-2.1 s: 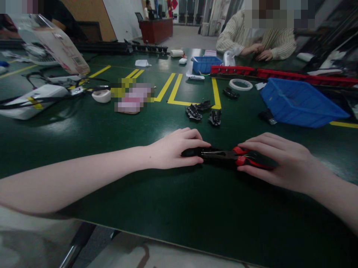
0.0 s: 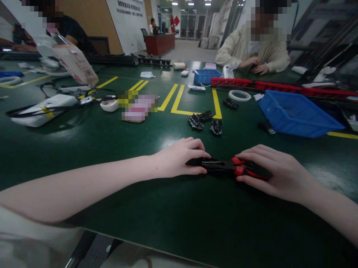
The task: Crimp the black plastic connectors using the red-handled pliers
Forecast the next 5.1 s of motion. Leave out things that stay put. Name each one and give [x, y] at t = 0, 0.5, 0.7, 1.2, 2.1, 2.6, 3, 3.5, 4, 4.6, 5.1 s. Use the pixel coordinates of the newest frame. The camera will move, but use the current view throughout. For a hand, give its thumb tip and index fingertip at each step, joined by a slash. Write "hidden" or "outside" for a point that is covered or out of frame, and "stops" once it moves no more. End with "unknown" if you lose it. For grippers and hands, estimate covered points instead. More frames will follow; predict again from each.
red-handled needle-nose pliers: [238, 167] [244, 165] [244, 167] [244, 168] [244, 170] [247, 169] [244, 170] [244, 167] [242, 168] [246, 167] [242, 167]
right hand: [241, 177]/[236, 162] [246, 175]/[240, 158] [247, 176]/[241, 159] [248, 177]/[240, 162] [247, 179]/[243, 166] [250, 179]/[244, 165] [246, 179]/[242, 165] [246, 176]/[243, 161] stops

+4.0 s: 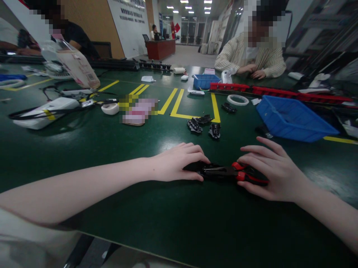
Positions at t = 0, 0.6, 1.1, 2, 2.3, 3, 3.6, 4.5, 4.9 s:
red-handled needle-nose pliers: [239, 172] [244, 171] [240, 171] [242, 169] [245, 161] [245, 157] [244, 155] [245, 146] [247, 163]
black plastic connector: [203, 170] [204, 170] [203, 169] [203, 170] [203, 166] [201, 165] [201, 163] [203, 160] [200, 160]
left hand: [202, 182]/[209, 165] [204, 181]/[209, 166] [203, 181]/[208, 166] [202, 183]/[208, 166] [201, 175]/[207, 162] [192, 170]/[202, 160] [200, 174]/[202, 161] [203, 177]/[204, 155] [201, 166]/[207, 154]
right hand: [240, 179]/[238, 165] [244, 177]/[241, 164] [242, 178]/[239, 164] [244, 176]/[239, 159] [248, 169]/[242, 153] [247, 169]/[243, 143] [253, 166]/[251, 144] [251, 155]/[251, 136] [253, 171]/[250, 148]

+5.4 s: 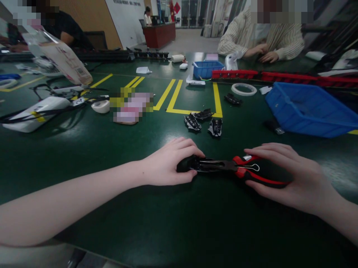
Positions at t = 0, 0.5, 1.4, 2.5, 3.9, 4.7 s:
red-handled needle-nose pliers: [240, 167] [241, 167] [242, 174] [241, 174] [241, 171] [245, 172]
left hand: [195, 172]/[205, 160] [196, 176]/[204, 162] [200, 180]/[204, 163] [200, 181]/[203, 163] [202, 189]/[200, 163] [201, 187]/[200, 164]
right hand: [251, 179]/[246, 154] [250, 179]/[245, 155] [255, 188]/[248, 162] [254, 186]/[246, 164] [252, 182]/[247, 162] [256, 186]/[252, 163]

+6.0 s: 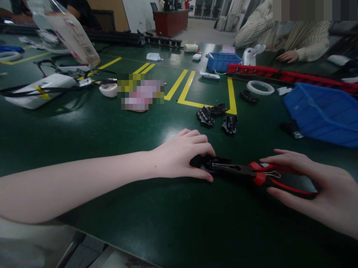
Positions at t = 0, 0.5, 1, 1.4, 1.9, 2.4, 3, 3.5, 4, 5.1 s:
black plastic connector: [210, 164] [210, 163] [210, 164] [211, 164] [213, 167] [217, 167] [216, 165] [214, 164] stops
left hand: [212, 183]/[214, 159] [212, 183]/[213, 159] [212, 183]/[213, 159] [213, 183]/[215, 160] [211, 179]/[219, 159] [209, 170]/[217, 166] [208, 168]/[216, 164] [209, 169]/[216, 163] [209, 169]/[214, 164] [209, 169]/[225, 155]
right hand: [269, 188]/[263, 165] [271, 189]/[265, 165] [268, 187]/[263, 165] [270, 190]/[267, 167] [272, 195]/[267, 170] [270, 189]/[267, 165] [269, 185]/[265, 163] [272, 187]/[268, 162] [267, 186]/[266, 162] [271, 185]/[271, 162]

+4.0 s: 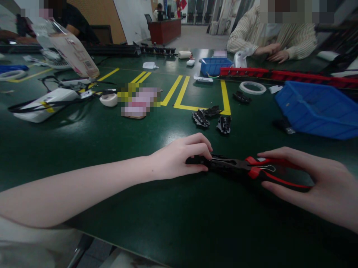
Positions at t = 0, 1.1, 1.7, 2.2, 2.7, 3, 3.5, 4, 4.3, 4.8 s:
red-handled needle-nose pliers: [253, 167] [255, 165] [258, 168] [267, 169] [259, 170] stops
left hand: [206, 169]/[210, 163] [206, 169]/[219, 155] [206, 174]/[216, 156] [206, 173]/[215, 156] [207, 175]/[217, 154] [207, 175]/[214, 159] [206, 174]/[211, 164] [208, 175]/[210, 166] [207, 174]/[211, 165] [208, 174]/[214, 167]
right hand: [261, 181]/[258, 159] [264, 180]/[263, 158] [266, 182]/[263, 160] [273, 182]/[269, 159] [266, 184]/[263, 160] stops

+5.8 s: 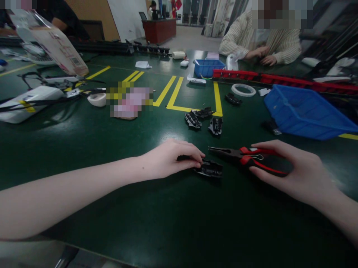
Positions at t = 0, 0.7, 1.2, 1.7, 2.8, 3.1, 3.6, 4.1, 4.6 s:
red-handled needle-nose pliers: [245, 156] [243, 153] [251, 171] [242, 175] [237, 172] [240, 170] [238, 171] stops
black plastic connector: [207, 168] [204, 167] [196, 167] [197, 168] [199, 167] [201, 168] stops
left hand: [197, 166]/[203, 167] [196, 170]/[203, 169] [193, 174]/[203, 164] [195, 175]/[205, 167] [198, 177]/[210, 160] [200, 177]/[209, 162] [200, 181]/[206, 163] stops
right hand: [252, 168]/[253, 150] [246, 166]/[251, 146] [260, 186]/[256, 159] [252, 187]/[247, 165] [245, 183]/[242, 164] [247, 181]/[243, 163] [243, 181]/[240, 163] [247, 178]/[243, 162] [246, 180]/[239, 162]

